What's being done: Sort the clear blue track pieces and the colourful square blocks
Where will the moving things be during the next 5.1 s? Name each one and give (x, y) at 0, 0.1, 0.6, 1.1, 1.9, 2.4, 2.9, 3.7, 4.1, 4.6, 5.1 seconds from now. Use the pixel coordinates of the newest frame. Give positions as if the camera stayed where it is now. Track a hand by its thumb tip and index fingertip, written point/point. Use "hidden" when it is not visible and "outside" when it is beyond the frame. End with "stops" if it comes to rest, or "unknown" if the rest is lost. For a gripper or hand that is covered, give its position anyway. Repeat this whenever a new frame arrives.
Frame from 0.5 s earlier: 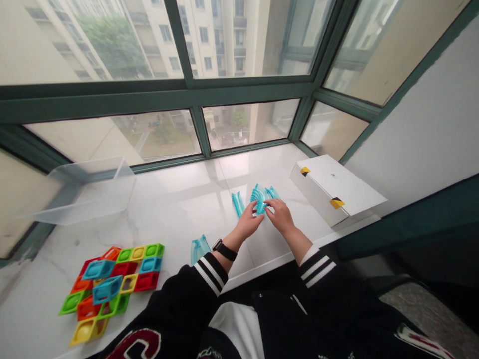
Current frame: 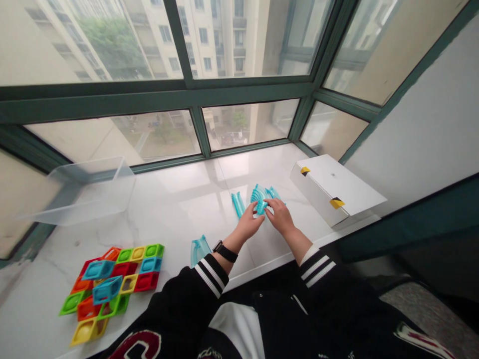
clear blue straight track piece: (205, 245) (205, 245) (205, 245) (205, 245) (205, 245) (207, 256) (227, 246) (228, 221) (237, 208) stops
clear blue curved track piece: (195, 249) (195, 249) (195, 249) (195, 249) (195, 249) (195, 268) (195, 259) (199, 257) stops
left hand: (265, 216)/(259, 201) (265, 216)/(259, 202) (265, 217)/(259, 202) (263, 214)/(258, 200) (189, 273)/(189, 258) (201, 275)/(201, 261) (202, 275)/(203, 256) (230, 251)/(231, 238) (241, 232)/(241, 217) stops
right hand: (267, 208)/(262, 202) (267, 207)/(263, 202) (266, 207)/(261, 205) (266, 207)/(262, 205) (245, 252)/(237, 245) (226, 265)/(219, 265) (246, 253)/(239, 253) (245, 235)/(238, 232) (249, 216)/(243, 212) stops

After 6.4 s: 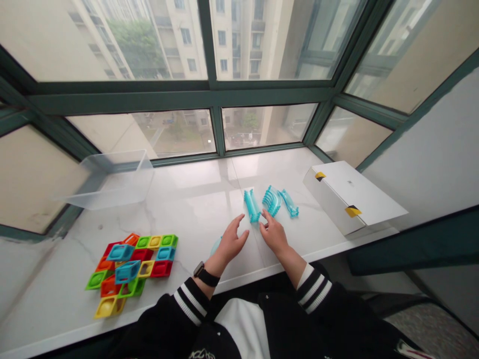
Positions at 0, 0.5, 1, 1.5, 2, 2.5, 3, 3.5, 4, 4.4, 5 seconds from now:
clear blue curved track piece: (216, 245) (216, 245) (223, 250) (228, 249) (241, 237) (261, 222) (275, 202) stops
left hand: (246, 231)/(244, 215) (206, 262)/(206, 256) (207, 256)/(208, 246) (230, 270)/(233, 259) (243, 264)/(248, 250) (259, 256)/(267, 240) (272, 224)/(275, 209) (277, 218)/(278, 203) (277, 218)/(278, 204) (277, 220)/(276, 204) (218, 263)/(219, 256)
right hand: (262, 224)/(262, 210) (255, 244)/(248, 239) (240, 251)/(234, 248) (244, 257)/(239, 258) (255, 244)/(250, 242) (270, 235)/(267, 233) (279, 209)/(274, 205) (280, 205)/(276, 201) (279, 205)/(275, 201) (279, 206)/(277, 198) (291, 215)/(300, 204)

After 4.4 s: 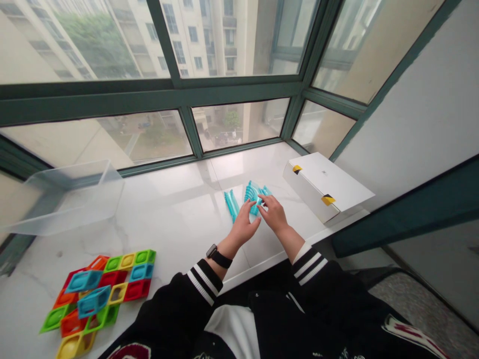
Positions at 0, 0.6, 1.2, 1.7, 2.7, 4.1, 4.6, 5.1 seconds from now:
bunch of colourful square blocks: (100, 295) (100, 295) (100, 295) (107, 290) (166, 264) (183, 265) (182, 266) (179, 269)
green square block: (145, 257) (145, 257) (145, 257) (145, 257) (193, 242) (210, 240) stops
blue square block: (84, 281) (84, 281) (84, 281) (84, 281) (151, 252) (169, 255) (186, 252) (187, 254)
blue square block: (94, 302) (94, 302) (94, 302) (91, 305) (163, 270) (182, 268) stops
left hand: (258, 218)/(257, 202) (202, 272)/(203, 264) (200, 276)/(202, 265) (84, 306)/(82, 296) (146, 268)/(145, 258) (180, 262)/(162, 248) (186, 265)/(180, 247) (182, 268)/(182, 247)
right hand: (260, 204)/(257, 196) (274, 210)/(281, 199) (276, 221)/(281, 212) (263, 233)/(261, 232) (263, 233)/(261, 233) (212, 271)/(207, 247) (209, 272)/(205, 255) (215, 274)/(207, 259)

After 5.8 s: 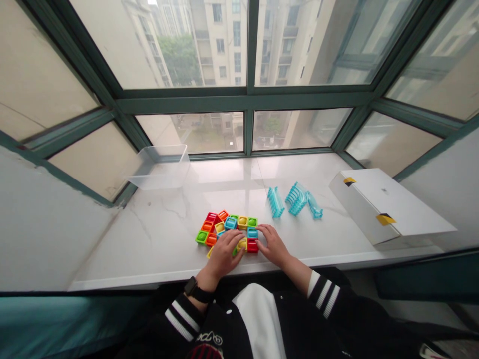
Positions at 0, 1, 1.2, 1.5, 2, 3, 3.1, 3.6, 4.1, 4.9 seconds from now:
green square block: (252, 222) (254, 226) (257, 226) (262, 230) (260, 227) (284, 225) stops
left hand: (242, 247)/(247, 236) (257, 247)/(256, 235) (256, 246)/(256, 234) (252, 243)/(251, 233) (259, 231)/(256, 229) (205, 226)/(210, 223) (199, 228)/(203, 224) (212, 233)/(210, 227) (230, 234)/(221, 224) (234, 236)/(234, 224)
right hand: (259, 241)/(255, 228) (257, 224)/(255, 226) (261, 224)/(259, 225) (267, 227)/(266, 230) (264, 234)/(263, 226) (288, 230)/(285, 219) (287, 230)/(284, 220) (285, 232)/(283, 219) (277, 233)/(273, 227) (254, 248)/(249, 237)

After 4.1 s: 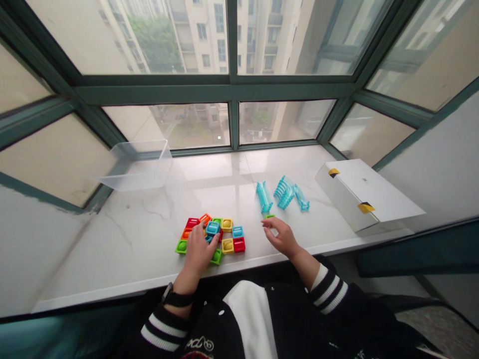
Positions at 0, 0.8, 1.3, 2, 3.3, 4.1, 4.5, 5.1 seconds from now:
blue square block: (213, 228) (222, 226) (240, 229) (246, 234) (290, 219) stops
blue square block: (206, 245) (206, 245) (206, 245) (206, 245) (206, 245) (207, 245) (206, 243) (205, 234)
left hand: (217, 233)/(208, 223) (221, 236)/(221, 223) (240, 247)/(231, 224) (245, 244)/(243, 229) (202, 238)/(205, 230) (205, 242)/(199, 229) (209, 250)/(206, 239) (207, 242)/(200, 232)
right hand: (266, 229)/(261, 223) (243, 246)/(237, 235) (240, 239)/(241, 227) (246, 246)/(244, 227) (287, 224)/(293, 212) (300, 226)/(304, 218) (267, 235)/(264, 227) (241, 249)/(235, 245)

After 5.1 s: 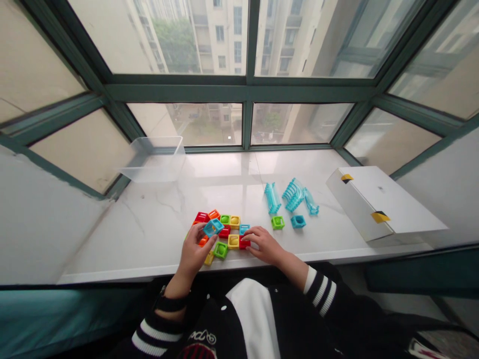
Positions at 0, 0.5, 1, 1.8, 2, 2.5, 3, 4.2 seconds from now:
blue square block: (213, 228) (233, 233) (244, 232) (268, 230) (286, 225) (303, 217) stops
left hand: (215, 236)/(209, 226) (236, 239)/(229, 231) (240, 240)/(239, 231) (260, 242)/(263, 225) (253, 243)/(257, 228) (239, 240)/(240, 231) (236, 238)/(237, 230) (231, 237)/(232, 228)
right hand: (247, 247)/(241, 242) (240, 247)/(239, 228) (247, 241)/(245, 222) (266, 240)/(269, 216) (283, 233)/(287, 214) (299, 222)/(305, 209) (296, 224)/(302, 211) (295, 224)/(302, 211)

